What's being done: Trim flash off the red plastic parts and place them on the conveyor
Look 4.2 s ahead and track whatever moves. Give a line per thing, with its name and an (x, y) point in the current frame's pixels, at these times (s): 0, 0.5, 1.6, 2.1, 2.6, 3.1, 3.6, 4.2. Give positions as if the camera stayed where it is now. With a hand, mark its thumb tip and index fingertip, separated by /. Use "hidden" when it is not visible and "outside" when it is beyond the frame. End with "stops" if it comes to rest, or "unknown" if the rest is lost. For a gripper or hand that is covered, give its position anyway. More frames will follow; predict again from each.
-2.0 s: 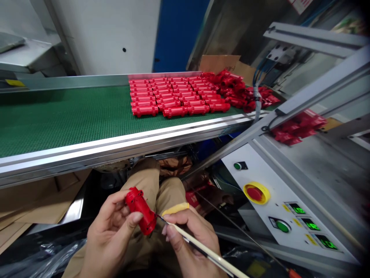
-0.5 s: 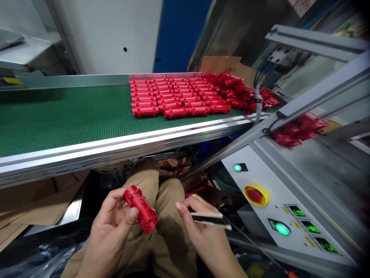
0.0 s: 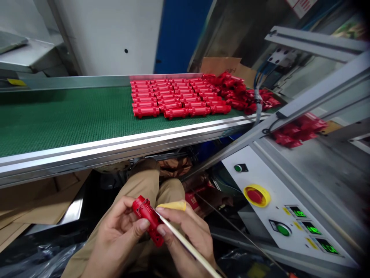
red plastic tube part: (149, 220) (147, 220) (150, 228) (151, 228) (151, 228) (150, 221) stops
cream utility knife: (188, 246) (185, 249) (207, 245) (207, 247) (206, 246) (193, 247) (182, 252) (217, 245)
left hand: (148, 215)/(143, 213) (147, 217)/(142, 214) (148, 219)/(147, 209) (148, 221)/(148, 211) (151, 221)/(150, 211) (149, 217)/(145, 209) (148, 219)/(145, 213) (146, 214)/(143, 205)
right hand: (162, 228)/(157, 212) (163, 227)/(156, 217) (166, 223)/(163, 216) (167, 223)/(164, 217) (167, 221)/(162, 218) (167, 233)/(164, 219) (161, 236)/(157, 222) (176, 229)/(171, 218)

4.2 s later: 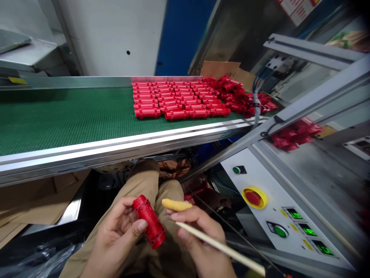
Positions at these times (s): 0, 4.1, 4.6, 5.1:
red plastic tube part: (149, 222) hidden hidden (227, 163)
red plastic tube part: hidden (362, 135) (367, 142) outside
right hand: (176, 229)/(171, 219) (358, 134)/(365, 130) unknown

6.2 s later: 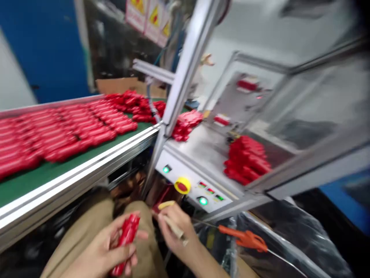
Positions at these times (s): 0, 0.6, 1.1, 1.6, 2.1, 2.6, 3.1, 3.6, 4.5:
red plastic tube part: hidden (92, 265) outside outside outside outside outside stops
cream utility knife: (173, 227) (140, 237) outside outside outside outside outside outside (145, 259)
right hand: (159, 222)/(156, 227) (116, 243)/(122, 253) outside outside outside outside outside outside (135, 259)/(130, 259)

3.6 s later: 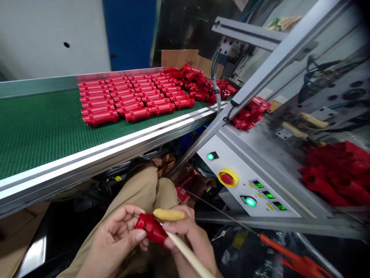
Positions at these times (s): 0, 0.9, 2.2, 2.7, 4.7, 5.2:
red plastic tube part: (152, 229) (154, 227) (131, 219) (133, 217) (134, 110) (126, 115)
cream utility knife: (188, 253) (216, 229) (181, 256) (171, 255) hidden hidden
left hand: (149, 227)/(145, 217) (142, 222)/(142, 209) (144, 223)/(138, 209) (145, 222)/(138, 209) (136, 102)/(130, 90) (212, 90)/(211, 85)
right hand: (169, 238)/(165, 231) (206, 224)/(197, 221) (164, 242)/(157, 230) (166, 239)/(159, 231) unknown

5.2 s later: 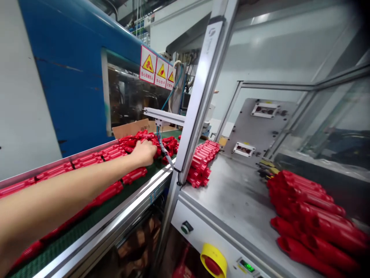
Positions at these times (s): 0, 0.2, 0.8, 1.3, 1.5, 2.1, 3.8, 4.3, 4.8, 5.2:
red plastic tube part: (22, 249) (10, 259) outside stops
red plastic tube part: (151, 148) (139, 186) outside outside outside hidden hidden hidden hidden hidden
left hand: (158, 155)/(157, 149) (145, 199)/(157, 184) unknown

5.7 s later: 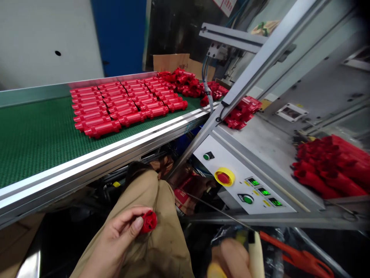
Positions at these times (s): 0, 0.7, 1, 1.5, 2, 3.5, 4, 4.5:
cream utility knife: (178, 261) (188, 259) (187, 260) (183, 262) (207, 248) (192, 260) (208, 237) (206, 241)
red plastic tube part: (147, 222) (139, 247) (138, 246) (139, 243) (142, 250) (149, 228) stops
left hand: (147, 215)/(149, 211) (144, 211)/(150, 236) (143, 212)/(151, 234) (141, 213)/(150, 228) (153, 219)/(155, 243) (145, 227)/(147, 214) (145, 224)/(150, 215) (151, 238)/(147, 221)

